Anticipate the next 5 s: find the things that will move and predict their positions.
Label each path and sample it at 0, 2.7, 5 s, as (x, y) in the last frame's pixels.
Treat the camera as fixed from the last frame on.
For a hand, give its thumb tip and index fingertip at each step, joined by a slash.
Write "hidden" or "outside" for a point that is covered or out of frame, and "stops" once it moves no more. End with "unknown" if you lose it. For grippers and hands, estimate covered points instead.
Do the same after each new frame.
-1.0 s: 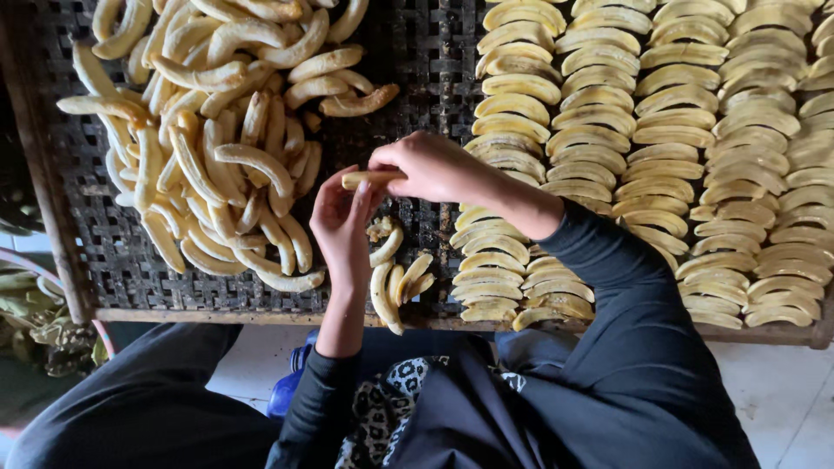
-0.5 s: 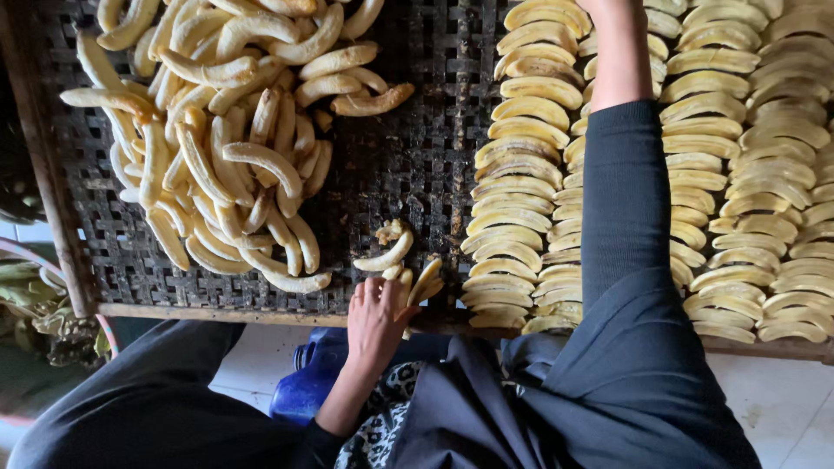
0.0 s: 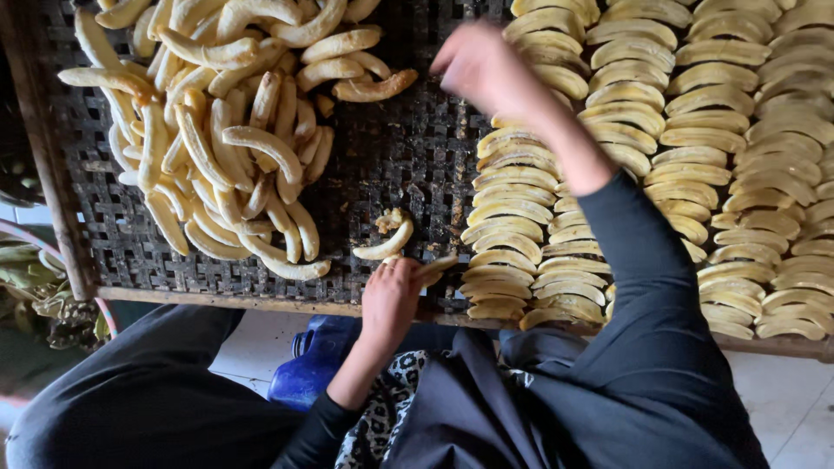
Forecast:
left hand: (423, 275)/(412, 267) (383, 270)/(376, 253) (362, 193)/(360, 175)
right hand: (454, 76)/(451, 63) (423, 79)/(419, 78) unknown

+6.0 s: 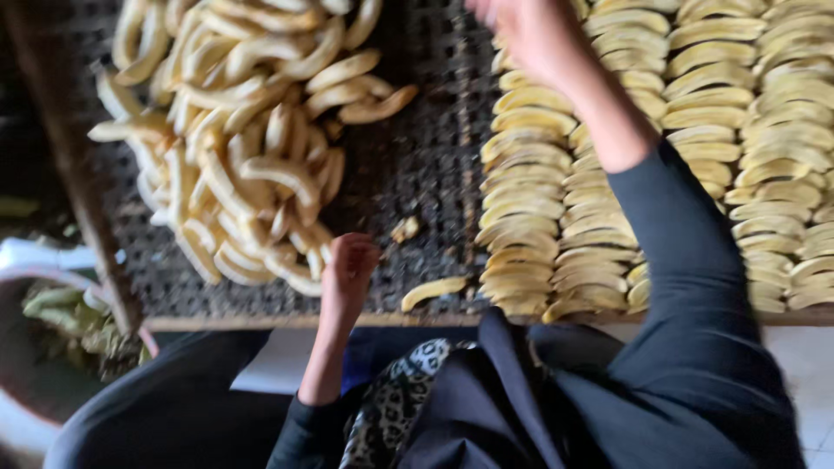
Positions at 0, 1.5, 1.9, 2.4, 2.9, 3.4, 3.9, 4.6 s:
knife with turquoise handle: hidden (672, 229) (665, 241) (699, 235) (441, 221) (405, 228) (401, 236) (661, 292)
small mushy banana scrap: (405, 229) (405, 229) (405, 229) (405, 229) (405, 229) (394, 243) (391, 248) hidden
left hand: (375, 253)/(366, 239) (385, 288)/(366, 275) (318, 277)/(308, 260) (312, 259)/(314, 246) (367, 263)/(361, 250) (366, 272)/(363, 262) (359, 286)/(358, 274) (366, 289)/(367, 277)
right hand: (477, 70)/(463, 65) (641, 262)/(670, 245) (649, 250)/(680, 235) (702, 211)/(728, 203) (410, 235)/(424, 206) (380, 236)/(399, 221) (382, 231)/(397, 227) (619, 277)/(633, 265)

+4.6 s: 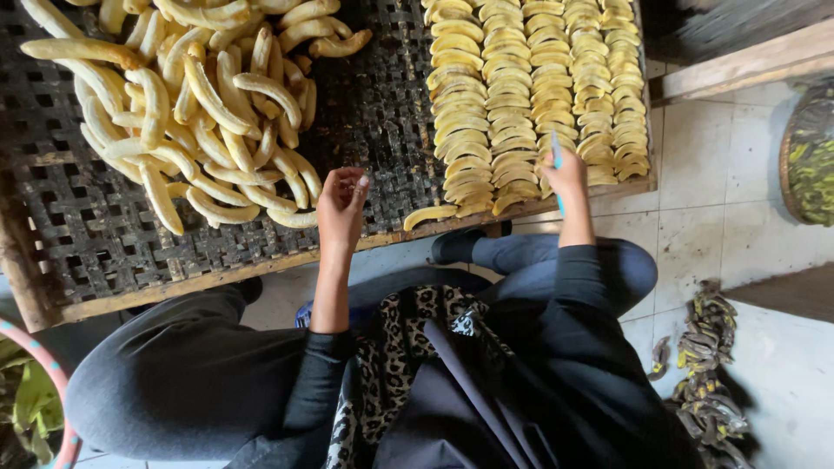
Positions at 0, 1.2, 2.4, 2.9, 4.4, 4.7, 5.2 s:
knife with turquoise handle: (558, 159) (563, 172) (561, 159) (435, 92) (388, 234) (392, 227) (364, 160)
peeled banana with brown tip: (340, 46) (340, 46) (340, 46) (340, 46) (345, 199) (359, 208) (380, 211)
left hand: (367, 179)/(362, 174) (372, 173)/(370, 170) (369, 174)/(367, 170) (364, 170)/(364, 168) (296, 183)/(326, 174) (315, 185)/(338, 181) (343, 183)/(362, 182)
right hand: (531, 158)/(536, 148) (535, 172)/(548, 164) (535, 146)/(542, 146) (406, 68)/(410, 40) (397, 244)/(386, 216) (395, 232)/(385, 206) (387, 205)/(390, 186)

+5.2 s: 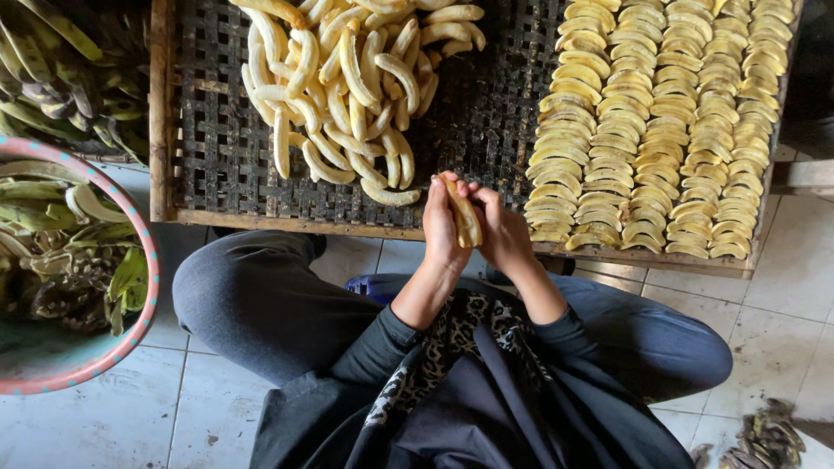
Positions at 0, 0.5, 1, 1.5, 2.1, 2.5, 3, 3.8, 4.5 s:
knife with turquoise handle: (463, 162) (457, 94) (450, 28) (457, 107) (466, 207) (458, 224) (474, 193) (493, 156) (466, 20)
peeled banana with brown tip: (463, 212) (453, 209) (455, 200) (456, 190) stops
peeled banana: (446, 31) (446, 31) (448, 31) (450, 31) (430, 175) (428, 187) (446, 194) (465, 185) (478, 167)
left hand: (435, 178)/(453, 181) (435, 174)/(460, 164) (476, 175)/(467, 154) (447, 155)/(446, 145) (401, 150)/(414, 138) (391, 157)/(404, 149) (415, 157)/(432, 156) (460, 172)/(469, 158) (435, 137)/(429, 121)
right hand: (469, 210)/(478, 192) (466, 190)/(472, 176) (444, 34)/(446, 8) (460, 41)/(462, 17) (470, 217)/(469, 192) (463, 233)/(462, 201) (465, 212)/(462, 181) (491, 155)/(489, 124) (456, 32)/(468, 21)

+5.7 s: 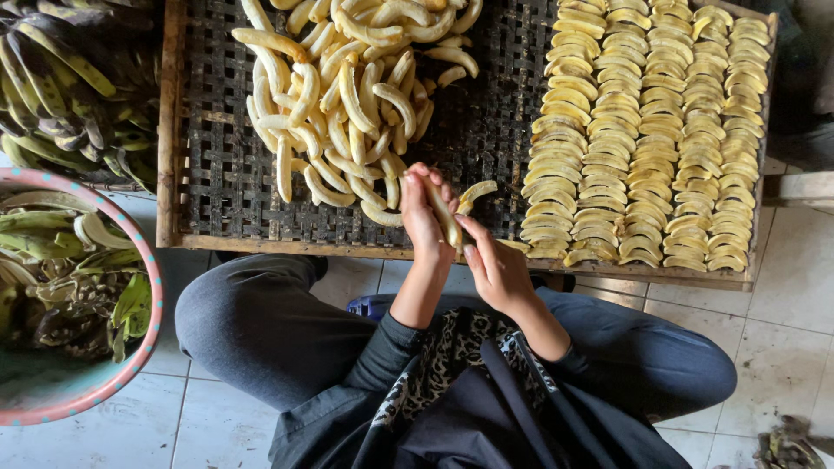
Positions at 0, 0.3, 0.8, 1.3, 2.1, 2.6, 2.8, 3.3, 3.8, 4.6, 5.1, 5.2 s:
knife with turquoise handle: (467, 238) (470, 190) (475, 117) (479, 52) (472, 198) (468, 246) (467, 242) hidden hidden (444, 73) (461, 58) (463, 37)
peeled banana: (442, 211) (456, 216) (462, 213) (458, 162) (462, 154) stops
curved peeled banana: (453, 55) (453, 55) (453, 55) (455, 41) (441, 177) (438, 206) (440, 206) (461, 212) (466, 212) (462, 189) stops
short banana piece: (451, 76) (451, 76) (451, 76) (451, 76) (451, 76) (451, 76) (451, 76) (451, 76) (451, 76) (452, 76) (458, 61) (435, 29)
left hand: (409, 173)/(426, 176) (425, 177)/(440, 181) (441, 176)/(464, 166) (448, 154)/(448, 140) (414, 156)/(420, 137) (396, 172)/(409, 165) (401, 170)/(414, 165) (435, 172)/(448, 168) (444, 178)/(461, 174) (456, 150)/(446, 134) (462, 155)/(454, 135) (462, 154)/(455, 135)
right hand: (470, 244)/(465, 215) (474, 229)/(469, 200) (468, 203)/(474, 175) (470, 62)/(481, 36) (458, 192)/(461, 202) (474, 256)/(470, 224) (472, 251)/(469, 220) (479, 228)/(476, 198) (469, 205)/(473, 181) (448, 89)/(456, 75) (454, 86)/(466, 73) (442, 53)/(452, 50)

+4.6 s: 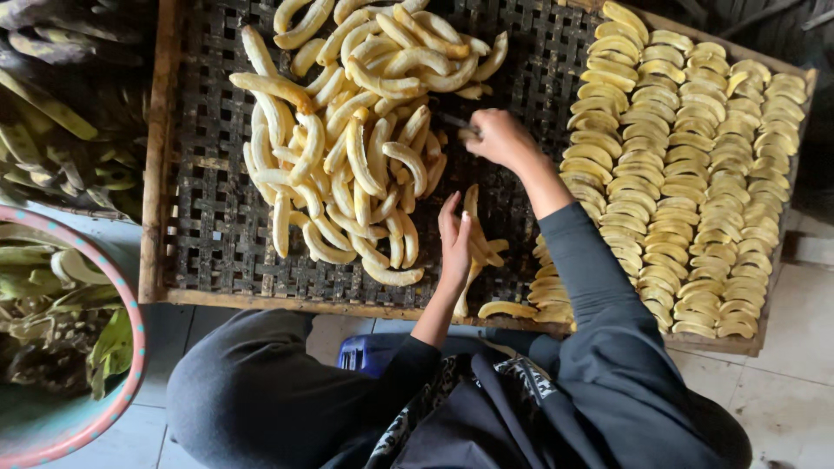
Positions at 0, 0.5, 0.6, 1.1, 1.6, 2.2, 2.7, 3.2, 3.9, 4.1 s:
knife with turquoise handle: (459, 124) (478, 109) (483, 94) (498, 65) (487, 198) (479, 337) (477, 339) (480, 322) hidden hidden
long peeled banana: (494, 57) (494, 57) (494, 57) (495, 41) (459, 212) (449, 281) (448, 291) (460, 293) (471, 266) (474, 261)
short banana piece: (468, 134) (476, 123) (454, 94) (163, 22) (163, 22) (163, 22) (163, 22) (163, 22) hidden hidden
left hand: (466, 211)/(456, 189) (472, 216)/(465, 192) (472, 215)/(466, 193) (454, 210)/(456, 200) (412, 203)/(419, 175) (404, 245)/(429, 228) (407, 253)/(428, 245) (428, 247)/(446, 244) (455, 228)/(473, 226) (454, 225)/(485, 217)
right hand: (461, 141)/(471, 126) (468, 138)/(482, 125) (458, 109)/(469, 106) (477, 18)/(503, 32) (459, 188)/(459, 198) (486, 348)/(484, 314) (484, 348)/(479, 317) (483, 328)/(483, 299) (487, 276)/(487, 255) (487, 255)/(493, 234)

